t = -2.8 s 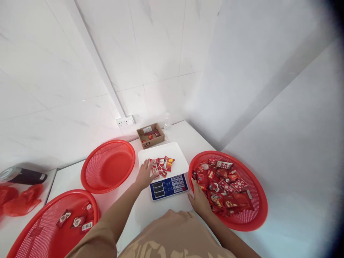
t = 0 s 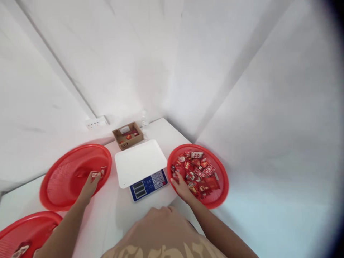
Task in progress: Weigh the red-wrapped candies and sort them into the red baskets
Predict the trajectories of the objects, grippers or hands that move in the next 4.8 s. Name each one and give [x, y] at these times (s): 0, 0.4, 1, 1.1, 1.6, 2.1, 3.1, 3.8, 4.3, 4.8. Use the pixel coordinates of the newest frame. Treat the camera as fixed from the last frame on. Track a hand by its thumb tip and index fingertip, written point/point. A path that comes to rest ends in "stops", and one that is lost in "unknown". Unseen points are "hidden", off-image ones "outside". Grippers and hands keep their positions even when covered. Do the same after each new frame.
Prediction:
right hand: [173, 180]/[174, 172] [182, 183]/[185, 172] unknown

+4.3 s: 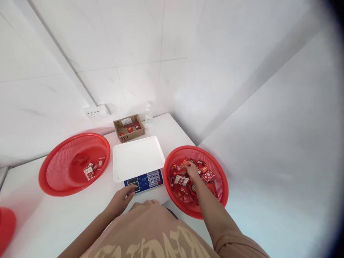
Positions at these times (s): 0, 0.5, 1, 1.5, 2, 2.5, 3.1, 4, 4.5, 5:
bunch of red candies with pink stick packet: [188, 166] [183, 162] [141, 160] [141, 163] [143, 162] [144, 162] [141, 161] stops
left hand: [133, 193]/[137, 187] [148, 180]/[150, 174] [130, 164]/[129, 161] [128, 168]/[124, 164] [134, 171]/[131, 163] [137, 179]/[136, 167] [139, 181]/[138, 171] [141, 187]/[143, 171] [141, 189]/[144, 176] [145, 184]/[147, 170]
right hand: [181, 163]/[182, 164] [176, 156]/[178, 155] [143, 152]/[145, 153] [147, 155]/[149, 155] [151, 159]/[152, 159] [154, 160]/[155, 160] [144, 171]/[142, 163] [146, 167]/[146, 163] [180, 182]/[182, 175] [177, 183]/[177, 176]

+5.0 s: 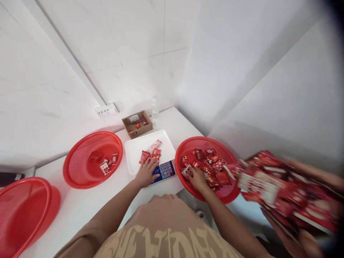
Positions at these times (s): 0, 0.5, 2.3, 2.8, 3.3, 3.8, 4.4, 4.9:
red plastic basket: [20, 216] [20, 216] hidden [25, 196] [73, 165] [85, 172] [96, 172] [96, 171]
left hand: [158, 175]/[158, 162] [146, 175]/[146, 185] unknown
right hand: [188, 174]/[188, 167] [186, 180]/[184, 180] [183, 184]/[181, 174] stops

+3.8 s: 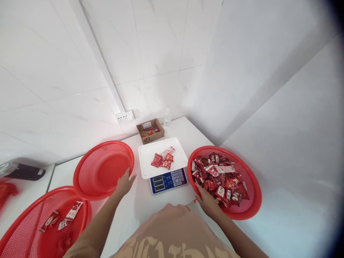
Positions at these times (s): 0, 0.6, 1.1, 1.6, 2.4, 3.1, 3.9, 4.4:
red plastic basket: [104, 170] [113, 171] stops
bunch of red candies with pink stick packet: [163, 159] [163, 159] [166, 155] [167, 154] [169, 152] [127, 165] [123, 171] [123, 171]
bunch of red-wrapped candies: hidden hidden hidden hidden hidden [216, 170] [229, 157] [210, 156]
left hand: [134, 174]/[130, 169] [146, 166]/[143, 158] [165, 165]/[166, 162] [132, 157]/[131, 150] [168, 157]/[171, 156] [133, 170]/[128, 164] [159, 169]/[159, 163] [183, 170]/[178, 155]
right hand: [196, 193]/[194, 182] [196, 193]/[194, 183] [196, 193]/[193, 182] [196, 193]/[194, 183] [196, 193]/[193, 182] [206, 174]/[206, 165] [237, 158]/[238, 154] [216, 154]/[216, 150]

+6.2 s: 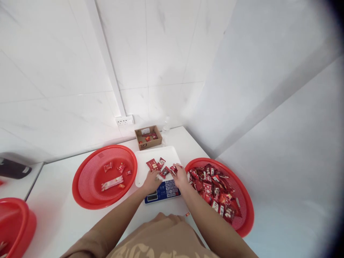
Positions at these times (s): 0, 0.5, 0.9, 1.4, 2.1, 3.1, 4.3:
red plastic basket: [105, 176] [105, 176] [105, 176] [105, 176] [104, 181] [97, 201] [97, 201]
left hand: [161, 180]/[162, 172] [153, 185]/[160, 182] [157, 185]/[162, 178] [145, 177]/[146, 167] [96, 194]/[91, 185] [160, 189]/[158, 176] [148, 193]/[148, 182]
right hand: [175, 164]/[176, 165] [165, 166]/[167, 159] [164, 175]/[161, 166] [181, 174]/[179, 166] [203, 193]/[201, 188] [224, 189]/[227, 183] [205, 185]/[204, 176]

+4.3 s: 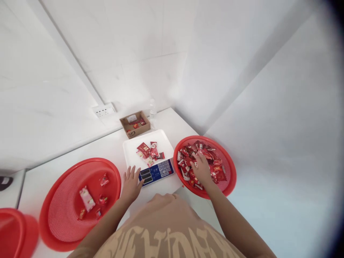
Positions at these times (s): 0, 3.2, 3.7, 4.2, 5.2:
red plastic basket: [10, 235] [66, 169] [83, 168] [91, 161] [91, 160]
left hand: [141, 179]/[139, 169] [55, 204]/[68, 192] [110, 170]/[111, 166] [121, 160]/[118, 156] [137, 155]/[142, 150]
right hand: [193, 161]/[192, 154] [175, 170]/[176, 164] stops

